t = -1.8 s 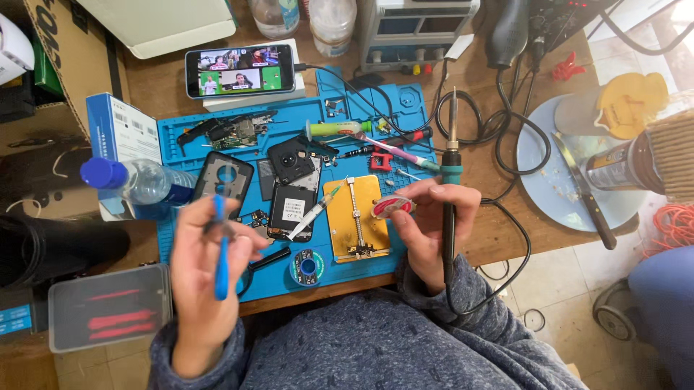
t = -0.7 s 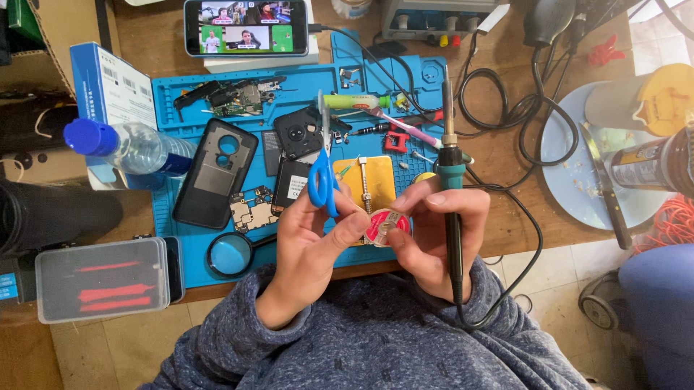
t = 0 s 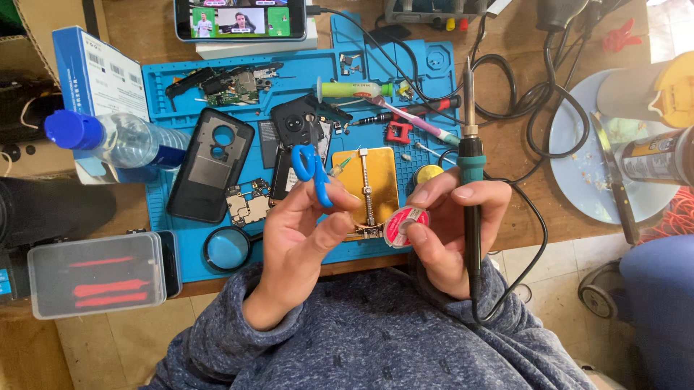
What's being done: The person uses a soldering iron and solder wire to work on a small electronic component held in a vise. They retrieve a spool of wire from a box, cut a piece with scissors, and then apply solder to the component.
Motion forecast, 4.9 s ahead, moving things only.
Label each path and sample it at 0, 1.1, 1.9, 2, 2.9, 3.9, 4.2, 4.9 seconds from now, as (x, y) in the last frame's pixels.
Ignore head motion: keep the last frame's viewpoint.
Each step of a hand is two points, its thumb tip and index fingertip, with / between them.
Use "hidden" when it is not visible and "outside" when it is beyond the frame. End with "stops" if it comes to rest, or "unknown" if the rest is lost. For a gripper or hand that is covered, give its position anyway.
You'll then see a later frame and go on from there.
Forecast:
blue-handled scissors: (311, 163) (266, 217) (272, 163) (267, 167) (251, 190) (255, 193) (254, 199) (247, 206)
soldering iron with teal grip: (471, 167) (486, 173) (463, 153) (466, 157) (446, 155) (459, 147) (505, 193) (502, 196)
red-labeled spool of solder wick: (407, 226) (408, 219) (396, 213) (395, 213) (388, 221) (400, 210) (406, 221) (407, 215)
left hand: (340, 217)/(351, 205) (293, 221)/(337, 223) (310, 207)/(315, 210) (308, 202)/(319, 201) (341, 224)/(337, 217) (287, 235)/(334, 218) (280, 235)/(325, 243) (251, 249)/(317, 225)
right hand: (410, 228)/(464, 200) (415, 225)/(466, 206) (407, 211)/(450, 182) (406, 213)/(452, 186) (397, 219)/(438, 184) (412, 206)/(455, 176) (421, 225)/(478, 229) (425, 222)/(472, 229)

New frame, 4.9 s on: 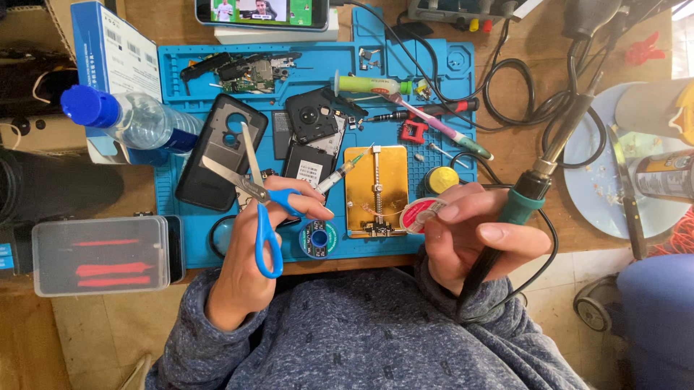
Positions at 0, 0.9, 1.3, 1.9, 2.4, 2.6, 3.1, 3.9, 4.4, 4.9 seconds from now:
blue-handled scissors: (261, 196) (344, 199) (317, 223) (335, 231) (336, 222) (334, 222) (332, 219) (333, 224) (334, 218) (336, 213)
soldering iron with teal grip: (523, 204) (516, 182) (524, 175) (511, 164) (508, 162) (509, 162) (508, 161) stops
red-labeled spool of solder wick: (422, 216) (418, 206) (413, 196) (400, 189) stops
left hand: (266, 240)/(328, 220) (310, 238)/(352, 243) (326, 273)/(341, 274) (335, 278)/(344, 276) (332, 264)/(336, 276) (332, 262)/(339, 275) (326, 255)/(338, 275) (334, 266)/(339, 273) (334, 257)/(336, 273) (334, 252)/(340, 274)
right hand: (439, 225)/(489, 235) (438, 214)/(488, 216) (432, 204)/(489, 211) (420, 197)/(475, 202) (419, 197)/(473, 199) (418, 196)/(473, 200) (416, 194)/(472, 198) stops

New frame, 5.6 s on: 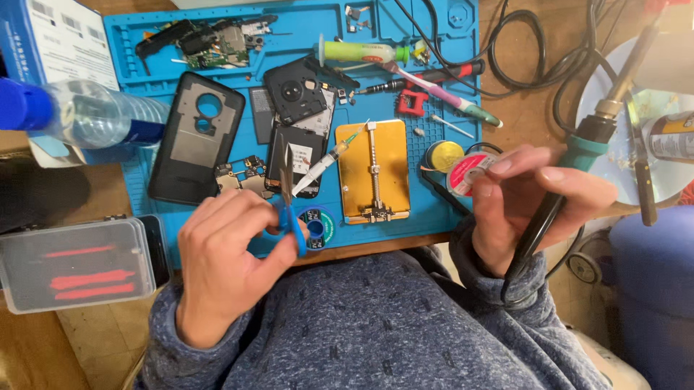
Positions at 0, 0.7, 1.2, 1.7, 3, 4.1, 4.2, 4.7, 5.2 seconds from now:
blue-handled scissors: (287, 200) (284, 150) (291, 150) (300, 150) stops
soldering iron with teal grip: (583, 152) (536, 172) (541, 165) (545, 160) (494, 171) (478, 204) (478, 209) (486, 210) (459, 215)
red-labeled spool of solder wick: (472, 173) (452, 199) (456, 194) (453, 197) (386, 220) (382, 238) (383, 238) (378, 263) (379, 266)
left hand: (298, 226)/(272, 239) (273, 178)/(259, 181) (271, 174)/(262, 168) (341, 206)/(321, 190) (373, 211)/(367, 218) (391, 241)/(374, 232) (394, 243)/(384, 226) (386, 251)/(384, 253) (392, 265)/(386, 273)
right hand: (488, 182)/(547, 180) (464, 207)/(512, 204) (468, 201)/(517, 195) (463, 203)/(524, 193) (432, 217)/(482, 206) (433, 228)/(461, 230) (432, 225)/(459, 233) (433, 239)/(468, 235) (415, 259)/(445, 240)

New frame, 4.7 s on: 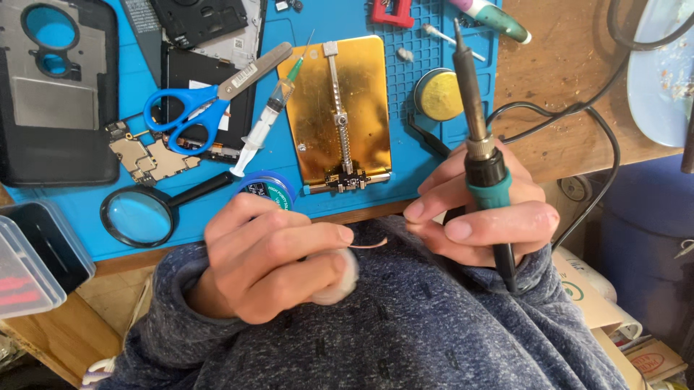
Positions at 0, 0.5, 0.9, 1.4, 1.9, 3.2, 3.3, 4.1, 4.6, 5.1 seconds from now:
soldering iron with teal grip: (491, 191) (451, 194) (444, 191) (449, 183) (450, 176) (445, 180) (439, 178) (528, 207) (482, 228) (476, 223)
red-labeled spool of solder wick: (334, 276) (338, 271) (328, 269) (335, 277) (345, 278) (328, 277) (322, 276) (338, 254) (333, 244) hidden
left hand: (344, 259)/(343, 258) (356, 268)/(347, 280) (355, 274)/(352, 290) (361, 269)/(356, 298) (367, 275)/(364, 295) (357, 265)/(356, 301) (357, 263)/(351, 298) (339, 260)/(340, 265) (339, 237)/(342, 249) (345, 239)/(341, 245)
right hand: (414, 226)/(463, 230) (390, 250)/(430, 234) (389, 241)/(424, 232) (402, 244)/(437, 229) (403, 244)/(439, 225) (396, 241)/(443, 227) (394, 240)/(441, 225) (591, 272)/(545, 214) (492, 251)/(509, 226) (482, 237)/(493, 220)

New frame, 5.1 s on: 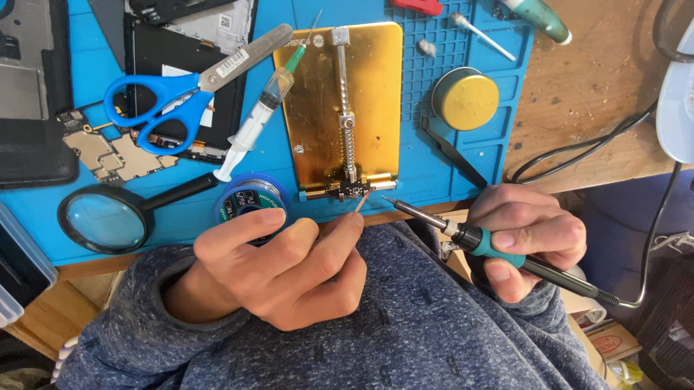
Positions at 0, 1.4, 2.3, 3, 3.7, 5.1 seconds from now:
soldering iron with teal grip: (490, 245) (477, 244) stops
right hand: (497, 262)/(510, 243) (479, 262)/(491, 242) (472, 264)/(487, 247) (480, 266)/(496, 248) (474, 262)/(488, 246) (476, 264)/(491, 244)

